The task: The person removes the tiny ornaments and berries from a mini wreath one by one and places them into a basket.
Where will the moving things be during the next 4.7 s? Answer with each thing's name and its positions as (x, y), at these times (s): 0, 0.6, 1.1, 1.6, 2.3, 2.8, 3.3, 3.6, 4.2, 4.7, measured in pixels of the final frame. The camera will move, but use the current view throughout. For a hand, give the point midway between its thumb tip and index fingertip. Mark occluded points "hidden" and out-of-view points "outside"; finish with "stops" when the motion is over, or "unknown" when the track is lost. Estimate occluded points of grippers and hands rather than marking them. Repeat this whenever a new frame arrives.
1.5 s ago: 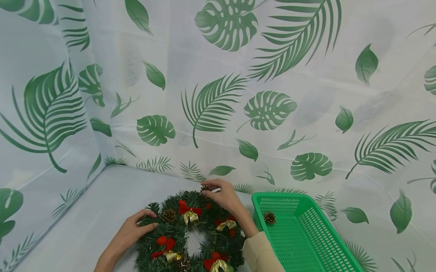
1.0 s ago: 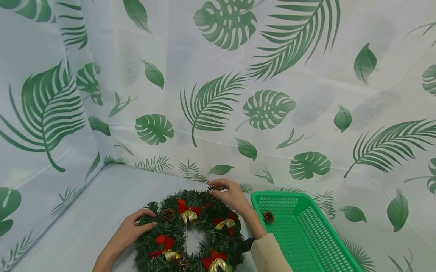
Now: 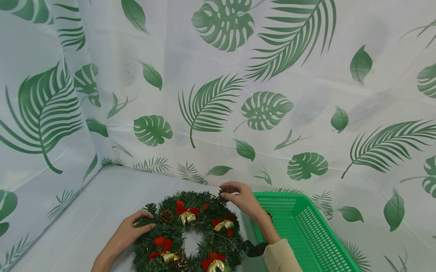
small brown pine cone: (223, 193) (232, 197) (239, 197) (249, 199) (269, 205) (277, 211) (280, 217) (277, 218) stops
right hand: (228, 190) (238, 191) (244, 191) (255, 191) (275, 197) (282, 204) (285, 210) stops

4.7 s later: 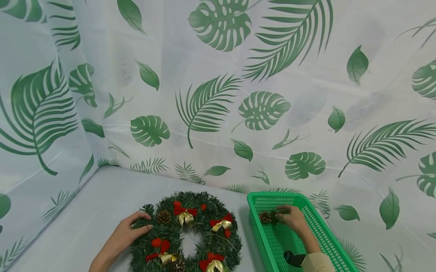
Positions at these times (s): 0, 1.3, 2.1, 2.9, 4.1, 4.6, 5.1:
right hand: (283, 211) (270, 195) (246, 199) (219, 202) (187, 212) (178, 213) (173, 214)

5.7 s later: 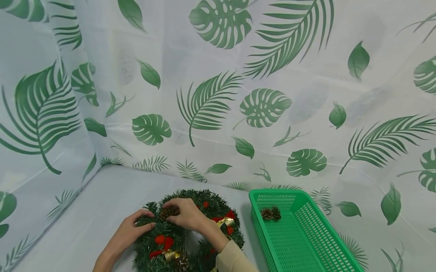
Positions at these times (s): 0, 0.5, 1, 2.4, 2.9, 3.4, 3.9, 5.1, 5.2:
small brown pine cone: (167, 214) (166, 213) (169, 208) (187, 198) (197, 194) (206, 193) (216, 194) (237, 196) (239, 196)
right hand: (173, 213) (172, 211) (175, 206) (193, 197) (201, 194) (212, 191) (222, 191) (244, 194) (246, 193)

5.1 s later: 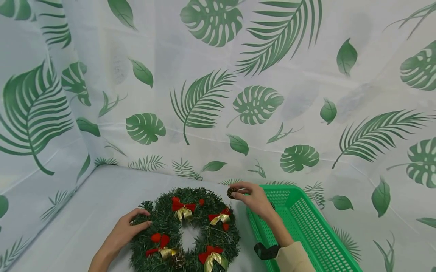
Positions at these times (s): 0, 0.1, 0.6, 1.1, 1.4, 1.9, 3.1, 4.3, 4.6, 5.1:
small brown pine cone: (232, 193) (234, 193) (246, 193) (258, 198) (265, 201) (274, 205) (282, 207) (280, 209) stops
right hand: (239, 190) (241, 190) (253, 189) (266, 192) (272, 195) (281, 199) (287, 203) (285, 204) (286, 204) (288, 203)

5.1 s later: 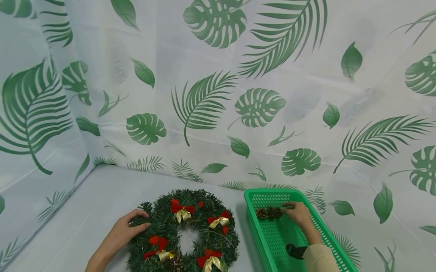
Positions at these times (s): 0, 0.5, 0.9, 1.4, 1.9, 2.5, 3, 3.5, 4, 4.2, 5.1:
right hand: (289, 207) (290, 204) (288, 204) (285, 204) (281, 204) (277, 206) (271, 207) (258, 211) (238, 222) (233, 226) (204, 247)

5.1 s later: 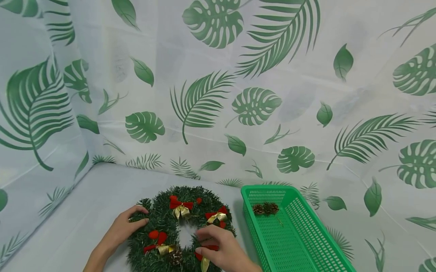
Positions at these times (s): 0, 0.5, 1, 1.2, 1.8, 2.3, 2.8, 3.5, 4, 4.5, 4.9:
small brown pine cone: (176, 258) (176, 258) (176, 258) (175, 256) (174, 253) (176, 249) (182, 244) (191, 241) (198, 238) (208, 233) (221, 228)
right hand: (202, 240) (187, 252) (181, 254) (180, 253) (178, 250) (180, 247) (184, 243) (193, 236) (200, 235) (209, 232) (222, 226)

